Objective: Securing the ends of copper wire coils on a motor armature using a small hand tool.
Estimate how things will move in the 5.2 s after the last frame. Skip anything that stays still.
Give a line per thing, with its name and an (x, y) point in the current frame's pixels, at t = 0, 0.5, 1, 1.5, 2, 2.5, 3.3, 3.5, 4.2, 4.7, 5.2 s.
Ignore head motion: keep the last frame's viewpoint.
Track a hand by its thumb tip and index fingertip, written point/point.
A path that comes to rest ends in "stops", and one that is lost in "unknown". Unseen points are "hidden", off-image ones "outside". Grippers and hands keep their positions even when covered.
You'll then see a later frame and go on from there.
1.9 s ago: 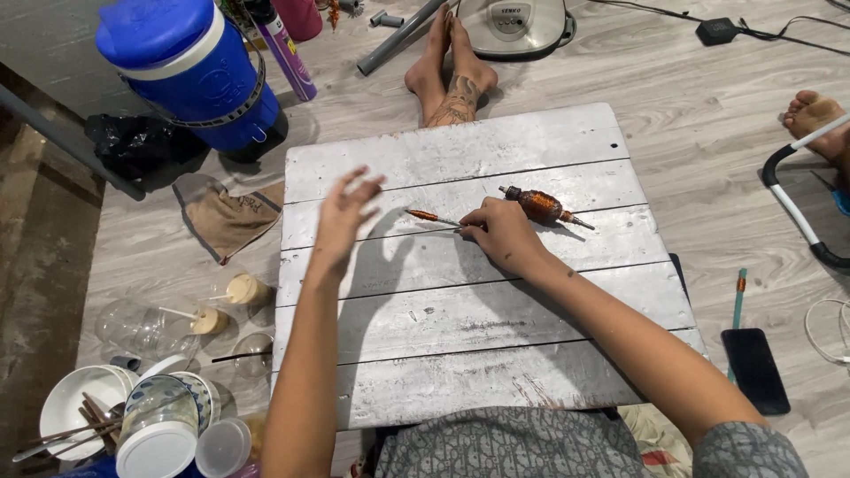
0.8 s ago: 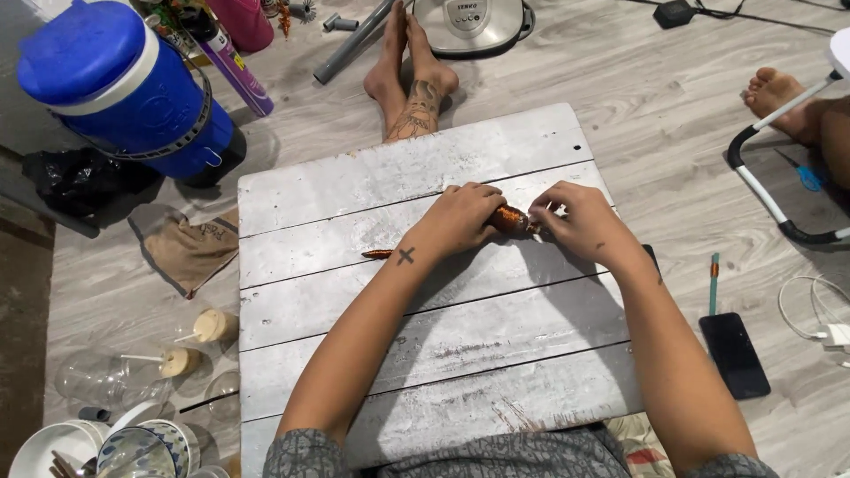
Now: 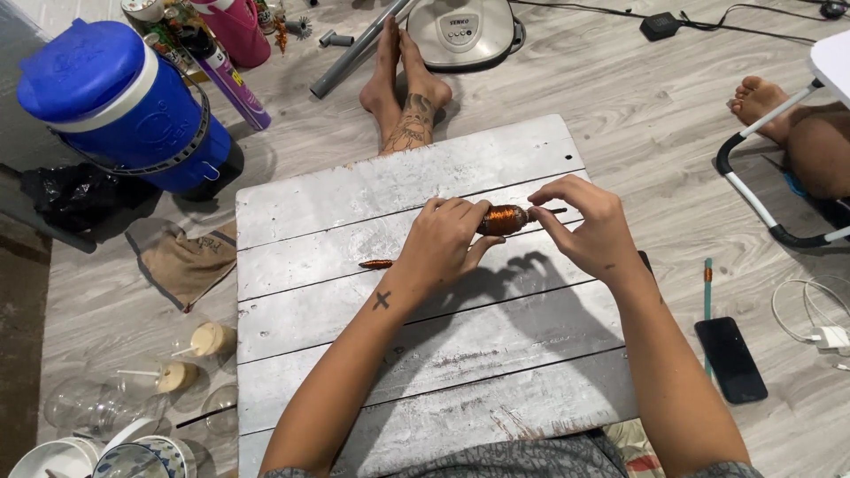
copper-wound motor armature: (501, 219) (510, 221) (513, 231) (512, 231) (507, 212) (505, 211) (504, 196) (499, 191) (495, 193) (500, 200) (499, 182)
left hand: (497, 240)/(489, 206) (502, 240)/(493, 206) (500, 248)/(497, 213) (505, 247)/(498, 213) (506, 230)/(489, 202) (504, 224)/(487, 201) (507, 215)/(480, 206) (504, 205)/(478, 206) (498, 209)/(476, 202) (501, 225)/(511, 198) (508, 223)/(511, 221)
right hand: (535, 209)/(532, 201) (536, 200)/(534, 203) (536, 208)/(534, 209) (536, 215)/(534, 212) (522, 213)/(535, 206) (522, 215)/(526, 215) (518, 212)/(524, 210) (513, 220)/(519, 216) (507, 211)/(505, 212) (512, 209)/(511, 206) (663, 228)/(673, 181)

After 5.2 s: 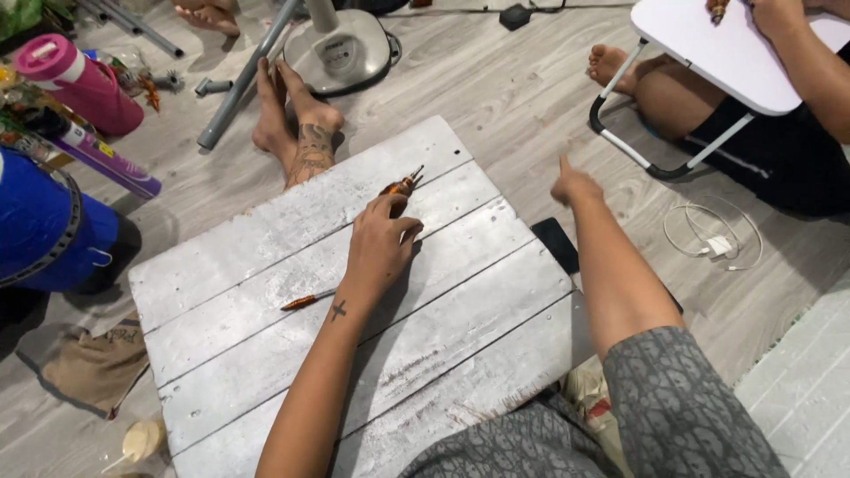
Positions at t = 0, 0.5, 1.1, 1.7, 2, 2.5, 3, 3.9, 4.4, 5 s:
copper-wound motor armature: (397, 193) (396, 194) (401, 196) (389, 185) (389, 208) (378, 245) (374, 275) (373, 302) (396, 237) (413, 220)
left hand: (417, 229)/(420, 226) (414, 235)/(416, 234) (405, 248)/(410, 242) (385, 229)/(397, 234) (276, 216)/(288, 212) (257, 285)/(275, 281) (302, 281)/(328, 261) (304, 285)/(308, 305) (270, 326)/(283, 338) (192, 343)/(205, 349)
right hand: (564, 198)/(563, 154) (534, 166)/(531, 128) (403, 217)/(371, 205) (390, 199)/(377, 162) (392, 218)/(370, 189) (388, 258)/(363, 228) (381, 287)/(352, 244) (383, 306)/(357, 281) (407, 248)/(385, 212) (422, 228)/(408, 195)

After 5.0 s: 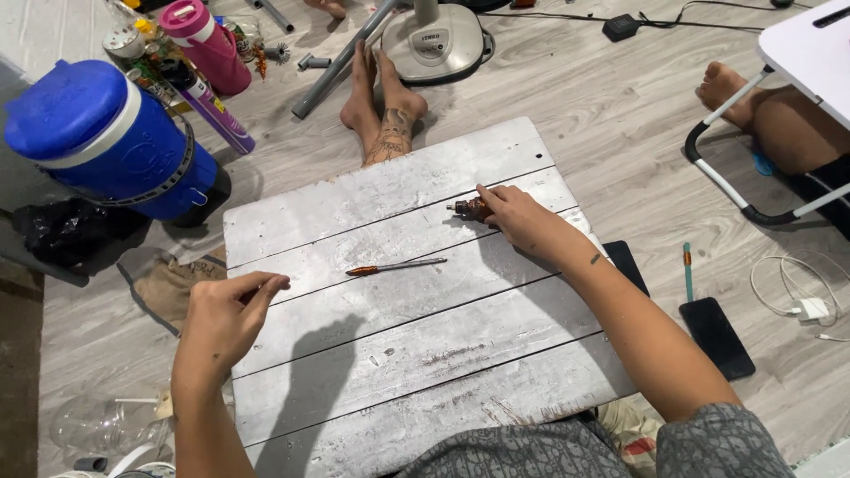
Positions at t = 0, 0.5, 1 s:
copper-wound motor armature: (481, 208) (468, 220) (480, 211)
left hand: (275, 283)/(284, 290) (308, 371)/(313, 369) (388, 278)/(390, 276)
right hand: (487, 219)/(478, 186) (480, 227)/(464, 189) (420, 281)/(417, 286)

